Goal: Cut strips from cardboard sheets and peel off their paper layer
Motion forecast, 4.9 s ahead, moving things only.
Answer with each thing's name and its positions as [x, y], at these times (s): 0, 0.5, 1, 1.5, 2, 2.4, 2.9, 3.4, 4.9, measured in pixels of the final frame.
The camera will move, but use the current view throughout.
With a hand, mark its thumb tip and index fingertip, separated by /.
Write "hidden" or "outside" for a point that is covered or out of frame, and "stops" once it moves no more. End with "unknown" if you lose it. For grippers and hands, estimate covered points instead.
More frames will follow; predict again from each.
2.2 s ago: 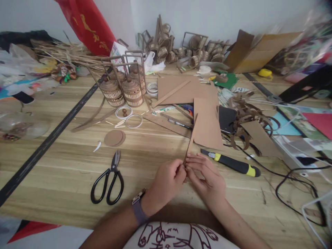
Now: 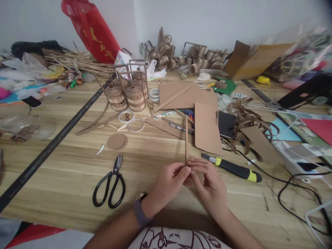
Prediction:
left hand: [193, 166]/[190, 178] [187, 168]/[185, 180] [185, 171]/[184, 183] [183, 174]/[186, 183] [187, 172]/[188, 180] [190, 169]/[190, 181] [185, 171]/[184, 181] [191, 173]/[190, 183] [187, 169]/[186, 181]
right hand: [191, 170]/[188, 171] [191, 170]/[187, 170] [192, 170]/[190, 171] [195, 170]/[194, 172] [197, 170]/[196, 171] [193, 173]/[189, 173] [192, 171]/[188, 170] [196, 171]/[193, 170] [193, 172]/[188, 163]

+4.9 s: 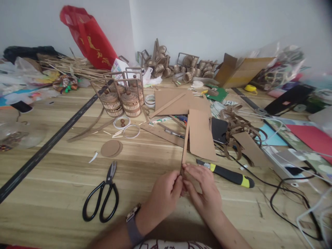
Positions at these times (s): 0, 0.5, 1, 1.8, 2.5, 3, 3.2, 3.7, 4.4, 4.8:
narrow cardboard strip: [185, 152] [179, 159] [176, 154] [182, 156] [186, 153] [182, 162] [183, 164] [183, 156] [184, 164] [183, 160]
right hand: [187, 179]/[182, 171] [187, 180]/[186, 170] [188, 178]/[188, 171] [187, 177]/[185, 177] [187, 178]/[184, 177] [191, 179]/[198, 177] [193, 179]/[201, 177] [188, 179]/[194, 168] [196, 176]/[206, 171] [191, 180]/[197, 175]

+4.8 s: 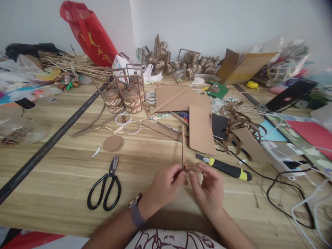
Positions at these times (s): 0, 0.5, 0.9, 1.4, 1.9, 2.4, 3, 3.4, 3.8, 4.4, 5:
left hand: [184, 172]/[186, 180] [183, 172]/[183, 181] [181, 171]/[182, 179] [177, 173]/[179, 183] [180, 173]/[174, 184] [185, 170]/[185, 180] [188, 174]/[189, 183] [186, 174]/[187, 182] [182, 170]/[183, 181] [182, 174]/[180, 183] [185, 172]/[184, 182]
right hand: [190, 172]/[196, 167] [188, 168]/[194, 159] [185, 170]/[190, 162] [184, 171]/[187, 165] [187, 167]/[192, 161] [187, 171]/[192, 164] [195, 171]/[203, 170] [196, 170]/[204, 169] [186, 172]/[193, 163] [186, 173]/[196, 170] [191, 170]/[201, 168]

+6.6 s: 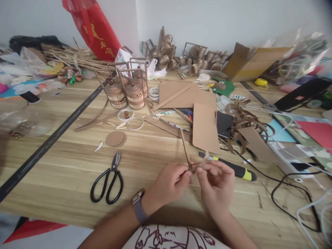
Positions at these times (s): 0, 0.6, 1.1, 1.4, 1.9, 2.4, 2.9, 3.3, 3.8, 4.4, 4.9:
narrow cardboard strip: [187, 157] [186, 156] [187, 156] [186, 153] [185, 157] [186, 155] [183, 156] [185, 158] [183, 162] [201, 133] [179, 143]
left hand: [191, 173]/[189, 183] [184, 170]/[181, 182] [189, 169]/[190, 178] [185, 167]/[187, 176] [183, 171]/[182, 180] [186, 168]/[188, 178] [181, 170]/[176, 178] [186, 169]/[184, 178] [179, 165]/[174, 182] [198, 174]/[192, 171] [190, 165]/[185, 167]
right hand: [198, 169]/[210, 164] [187, 171]/[197, 166] [195, 169]/[205, 163] [189, 170]/[197, 160] [192, 169]/[201, 163] [190, 170]/[196, 161] [187, 170]/[193, 164] [195, 167]/[201, 162] [210, 168]/[210, 149] [201, 156]/[194, 158] [191, 157]/[187, 151]

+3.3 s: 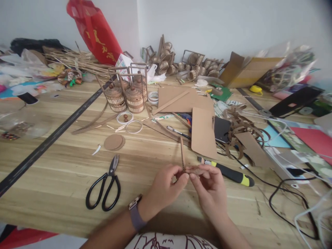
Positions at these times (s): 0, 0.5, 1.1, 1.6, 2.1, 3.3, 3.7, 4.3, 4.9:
narrow cardboard strip: [184, 163] [182, 167] [199, 138] [178, 147] [168, 142] [169, 142] [176, 150] [180, 147] [186, 148]
left hand: [184, 174]/[183, 183] [178, 170]/[172, 188] [197, 180]/[190, 176] [188, 170]/[183, 172] [181, 163]/[177, 162] [184, 164]/[178, 165] [186, 166]/[182, 170] [179, 170]/[180, 174] [180, 168]/[179, 176]
right hand: [193, 173]/[199, 167] [208, 173]/[209, 154] [199, 161]/[193, 163] [190, 162]/[186, 155] [182, 170]/[178, 170] [184, 172]/[181, 173] [184, 172]/[183, 176] [183, 167]/[182, 172] [183, 167]/[182, 172]

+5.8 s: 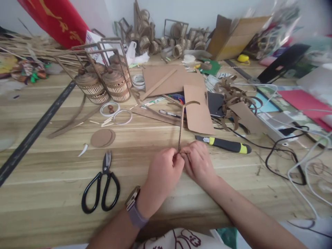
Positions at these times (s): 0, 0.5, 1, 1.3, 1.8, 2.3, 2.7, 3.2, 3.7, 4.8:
narrow cardboard strip: [181, 129] [181, 128] [184, 131] [182, 129] [184, 132] [186, 132] [185, 133] [185, 135] [183, 129] [178, 131]
left hand: [176, 156]/[174, 165] [176, 155]/[175, 165] [173, 156]/[174, 164] [176, 156]/[177, 163] [173, 158]/[176, 167] [177, 157]/[179, 165] [178, 159]/[179, 168] [177, 161]/[177, 170] [179, 157]/[183, 163] [179, 156]/[180, 164]
right hand: [182, 152]/[180, 158] [181, 152]/[180, 159] [182, 152]/[181, 158] [181, 151]/[181, 157] [183, 153]/[182, 159] [186, 153]/[185, 157] [186, 154]/[187, 161] [188, 155]/[188, 161] [185, 155]/[182, 154] [187, 155]/[184, 156]

